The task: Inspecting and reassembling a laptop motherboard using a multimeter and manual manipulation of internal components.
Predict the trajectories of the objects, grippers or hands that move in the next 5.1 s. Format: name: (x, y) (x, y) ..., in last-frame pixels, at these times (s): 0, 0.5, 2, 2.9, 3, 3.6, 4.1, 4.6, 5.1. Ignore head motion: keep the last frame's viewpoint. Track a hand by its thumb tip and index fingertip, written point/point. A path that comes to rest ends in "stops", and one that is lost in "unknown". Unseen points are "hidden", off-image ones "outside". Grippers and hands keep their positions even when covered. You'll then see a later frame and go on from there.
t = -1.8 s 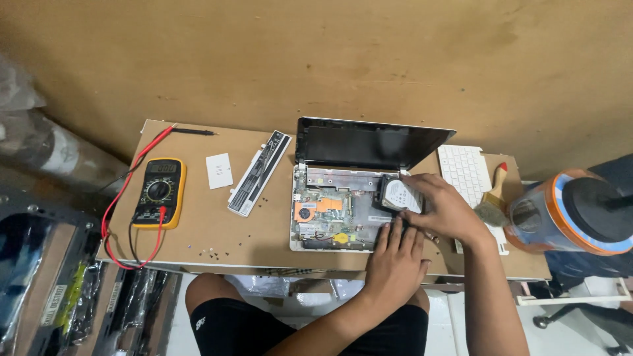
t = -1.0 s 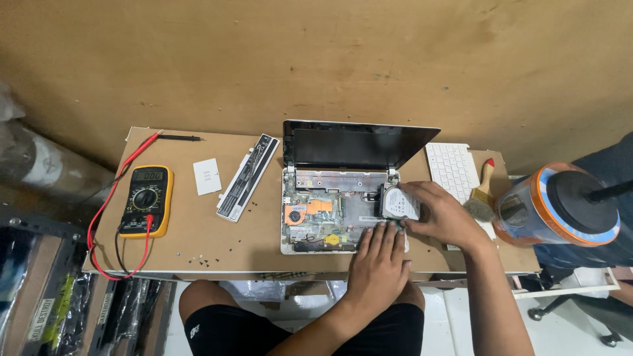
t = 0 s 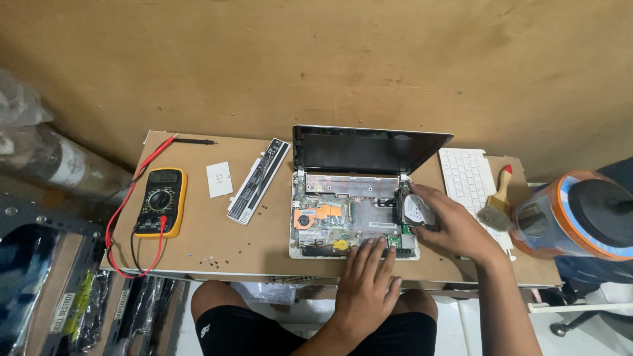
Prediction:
left hand: (398, 278)/(394, 252) (313, 244)/(305, 222) (299, 212)/(299, 180) (288, 198)/(287, 176) (288, 199)/(288, 177) (288, 206)/(290, 185) (296, 205)/(296, 186) (298, 206)/(302, 193) (299, 206)/(304, 192)
right hand: (415, 230)/(410, 187) (415, 228)/(420, 197) (350, 209)/(346, 197) (308, 200)/(298, 180) (309, 204)/(298, 181) (360, 216)/(352, 200) (355, 217)/(352, 205) (318, 197)/(320, 197) (316, 197)/(316, 195)

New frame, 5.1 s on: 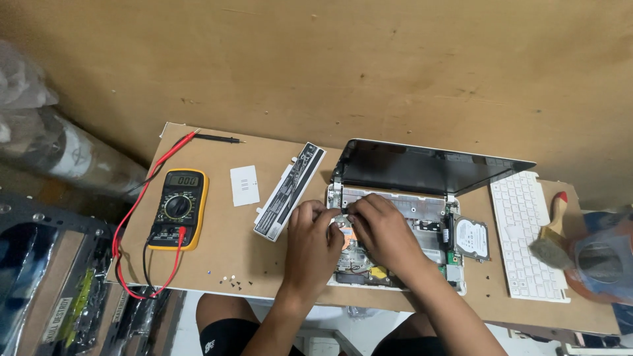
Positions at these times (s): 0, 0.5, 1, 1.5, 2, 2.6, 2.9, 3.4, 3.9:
right hand: (352, 217)/(351, 214) (353, 218)/(351, 213) (354, 231)/(346, 217) (354, 232)/(345, 219) (368, 219)/(358, 212) (360, 217)/(354, 211) (359, 221)/(353, 214) stops

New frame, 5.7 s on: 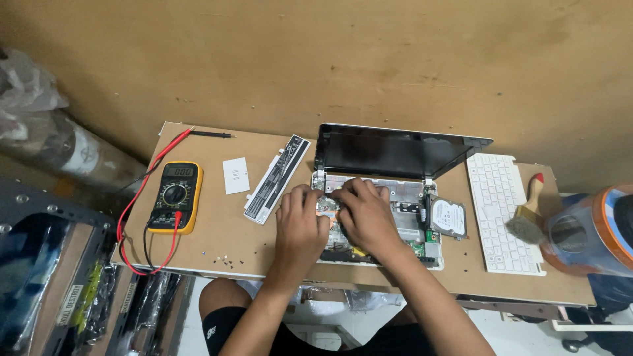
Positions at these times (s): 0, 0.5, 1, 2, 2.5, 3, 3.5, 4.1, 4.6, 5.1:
laptop hard drive: (447, 217) (447, 217) (447, 217) (447, 217) (447, 217) (447, 217) (447, 217) (447, 217) (449, 222) (500, 211)
left hand: (316, 220)/(323, 195) (300, 224)/(302, 197) (302, 226)/(303, 202) (345, 252)/(359, 228) (343, 251)/(361, 229) (343, 250)/(361, 228) (343, 248)/(359, 229) (339, 246)/(354, 223) (338, 242)/(350, 217) (398, 260)/(394, 214)

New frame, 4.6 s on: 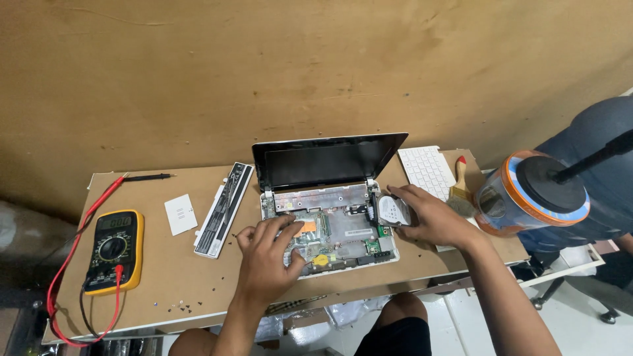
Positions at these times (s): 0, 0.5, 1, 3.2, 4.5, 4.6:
laptop hard drive: (394, 211) (427, 189) (441, 180) (389, 187) stops
left hand: (294, 253)/(301, 226) (354, 256)/(342, 214) (402, 251)/(393, 203) unknown
right hand: (398, 230)/(389, 188) (433, 216)/(413, 174) (439, 208)/(430, 165) (397, 244)/(402, 237) (390, 242)/(396, 244) (390, 241)/(396, 244)

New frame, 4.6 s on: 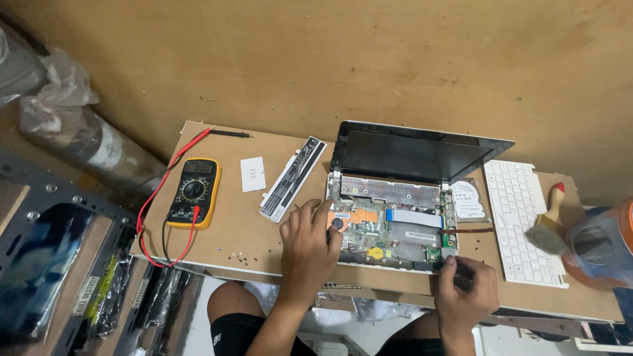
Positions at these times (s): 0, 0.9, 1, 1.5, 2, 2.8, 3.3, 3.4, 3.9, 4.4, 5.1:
white laptop palm rest cover: hidden hidden hidden (303, 302) (352, 315) (392, 228) (410, 242) (408, 240) (389, 232) (387, 230) (420, 240)
left hand: (330, 229)/(331, 203) (290, 277)/(283, 258) (297, 281)/(291, 266) (294, 310)/(301, 297) (328, 329)/(324, 311) (339, 263)/(318, 222) (354, 280)/(337, 238) (352, 279)/(335, 237) (338, 270)/(321, 231) (336, 268)/(319, 231) (363, 283)/(343, 237)
right hand: (455, 256)/(461, 261) (344, 285)/(344, 281) (329, 275)/(329, 273) (343, 319)/(338, 310) (405, 348)/(406, 328) (455, 250)/(463, 231) (473, 265)/(481, 247) (472, 265)/(479, 248) (454, 252)/(463, 233) (453, 249)/(460, 232) (490, 261)/(496, 247)

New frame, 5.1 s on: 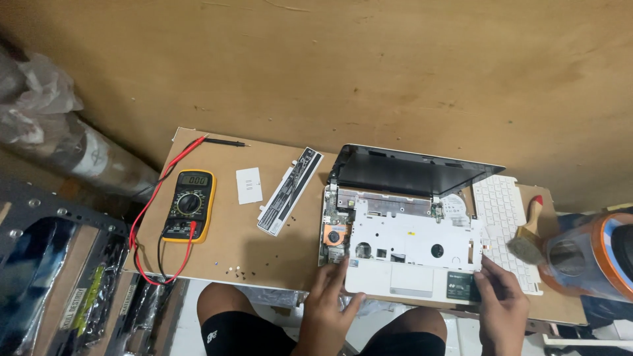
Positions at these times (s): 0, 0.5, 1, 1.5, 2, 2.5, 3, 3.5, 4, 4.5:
white laptop palm rest cover: (415, 255) (391, 251) (430, 311) (332, 324) (332, 326) (330, 306) hidden hidden hidden hidden
left hand: (362, 297)/(345, 255) (338, 288)/(324, 254) (357, 335)/(344, 318) (278, 342)/(271, 328) (283, 349)/(276, 332) (288, 319)/(283, 298) (278, 272)/(274, 269) (274, 274)/(274, 266) (266, 282)/(258, 273) (247, 307)/(237, 301)
right hand: (478, 275)/(483, 261) (457, 268)/(461, 251) (491, 319)/(501, 308) (382, 335)/(387, 328) (382, 331)/(387, 328) (374, 300)/(375, 302) (341, 278)/(344, 264) (344, 336)/(345, 318) (346, 334)/(344, 322) (365, 337)/(363, 334)

